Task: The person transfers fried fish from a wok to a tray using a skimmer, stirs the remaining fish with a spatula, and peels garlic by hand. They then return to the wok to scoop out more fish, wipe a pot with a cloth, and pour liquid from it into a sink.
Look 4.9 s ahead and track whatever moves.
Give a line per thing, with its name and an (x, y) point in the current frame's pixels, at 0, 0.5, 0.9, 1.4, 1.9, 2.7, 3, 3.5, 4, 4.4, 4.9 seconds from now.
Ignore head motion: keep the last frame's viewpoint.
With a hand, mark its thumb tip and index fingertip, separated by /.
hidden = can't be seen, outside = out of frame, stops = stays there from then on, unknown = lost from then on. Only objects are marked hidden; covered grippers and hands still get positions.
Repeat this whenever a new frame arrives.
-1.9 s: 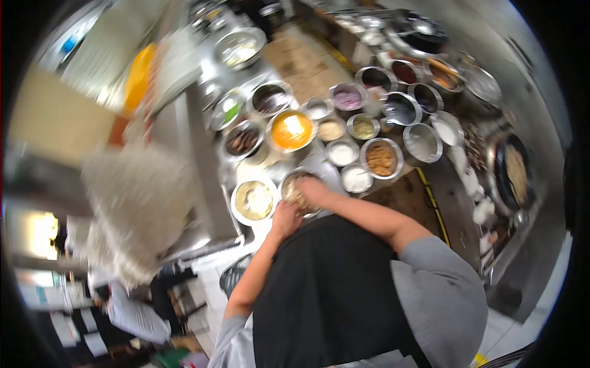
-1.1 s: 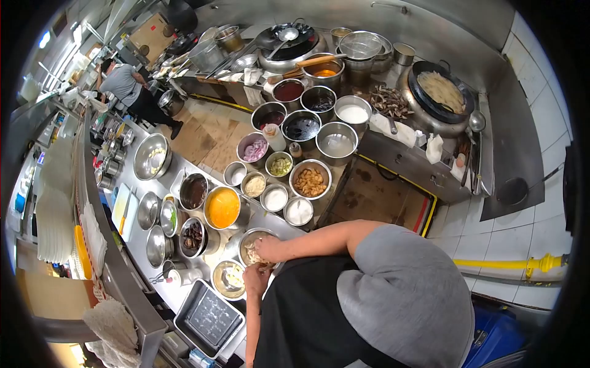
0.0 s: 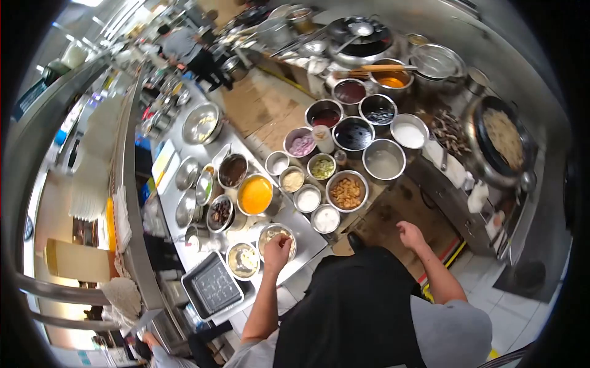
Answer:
perforated steel skimmer: (450, 135) (450, 135) (453, 133) (452, 136) (463, 134) (200, 308) (191, 314) (177, 302) (348, 177) (452, 156) (454, 140)
batch of brown fried fish pieces: (452, 133) (452, 133) (454, 130) (453, 132) (464, 130) (200, 297) (207, 296) (214, 290) (214, 290) (214, 290) hidden
left hand: (291, 240)/(288, 240) (400, 237)/(401, 234) (443, 165)/(435, 166) (455, 169)/(452, 169) (468, 190)/(466, 187) (242, 326)/(240, 325) (231, 326)/(221, 328) (229, 321)/(218, 322) (356, 271)/(352, 258) (443, 215)/(440, 208) (451, 166)/(450, 170)
right hand: (402, 232)/(399, 225) (445, 270)/(446, 267) (464, 243)/(467, 239) (467, 242)/(470, 234) (453, 244)/(454, 231) (380, 258)/(377, 245) (384, 253)/(382, 241) (384, 252)/(381, 246) (440, 238)/(438, 233) (526, 199)/(529, 194) (508, 234)/(512, 232)

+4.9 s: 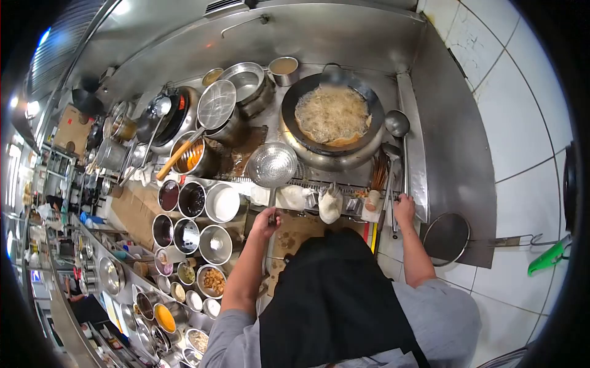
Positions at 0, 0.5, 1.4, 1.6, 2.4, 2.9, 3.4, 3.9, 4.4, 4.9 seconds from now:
long-handled metal spatula: (391, 173) (395, 172) (384, 114) (376, 126) (358, 131) (371, 112) (372, 134) (344, 134) (373, 118) (374, 110)
left hand: (273, 207)/(276, 210) (263, 218)/(258, 211) (256, 232)/(255, 224) (250, 235)/(248, 227) (261, 234)/(259, 225) (263, 235)/(261, 225) (254, 244)/(252, 236) (255, 236)/(253, 226) (261, 237)/(259, 228) (258, 240)/(255, 232)
right hand: (397, 203)/(401, 198) (382, 215)/(391, 200) (402, 130)/(399, 125) (401, 136)/(399, 130) (376, 156)/(375, 150) (392, 134)/(391, 126) (394, 147)/(391, 140) (358, 156)/(358, 151) (398, 150)/(394, 140) (395, 130)/(390, 120)

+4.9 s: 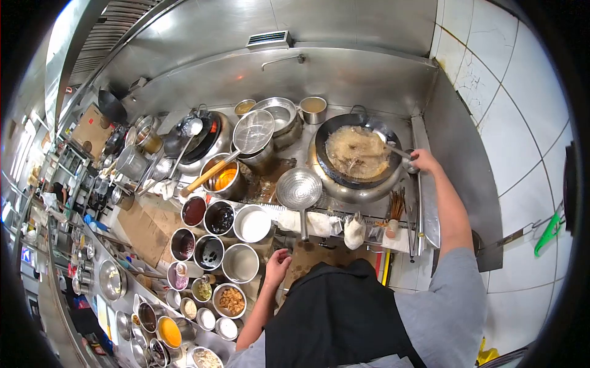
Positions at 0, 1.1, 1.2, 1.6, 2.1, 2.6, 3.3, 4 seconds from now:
long-handled metal spatula: (394, 148) (397, 150) (401, 150) (390, 174) (374, 176) (389, 167) (398, 158) (387, 164)
left hand: (290, 258)/(287, 251) (294, 255)/(291, 247) (294, 256)/(291, 247) (287, 263)/(284, 255) (289, 262)/(286, 255) (296, 261)/(293, 253) (295, 266)/(292, 258) (313, 260)/(307, 253)
right hand: (413, 163)/(410, 155) (418, 170)/(416, 161) (420, 168)/(418, 160) (412, 173)/(412, 173) (388, 194)/(387, 188) (408, 186)/(408, 175) (416, 185)/(413, 175) (416, 195)/(411, 184)

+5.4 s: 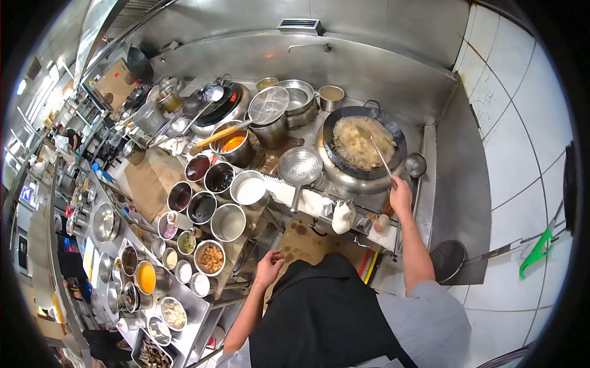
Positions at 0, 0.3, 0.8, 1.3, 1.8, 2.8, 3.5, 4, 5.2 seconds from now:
long-handled metal spatula: (381, 156) (405, 193) hidden hidden hidden hidden hidden hidden hidden
left hand: (283, 260)/(278, 251) (270, 278)/(265, 270) (255, 294)/(250, 286) (227, 334)/(222, 330) (207, 352)/(205, 349) (179, 326)/(177, 321) (175, 316)/(175, 313) stops
right hand: (396, 189)/(394, 177) (395, 225)/(405, 212) (389, 238)/(396, 230) (243, 281)/(240, 278) (179, 318)/(176, 317) (177, 319)/(174, 316) (176, 318)/(169, 314) (170, 318)/(167, 316) (171, 322)/(172, 319)

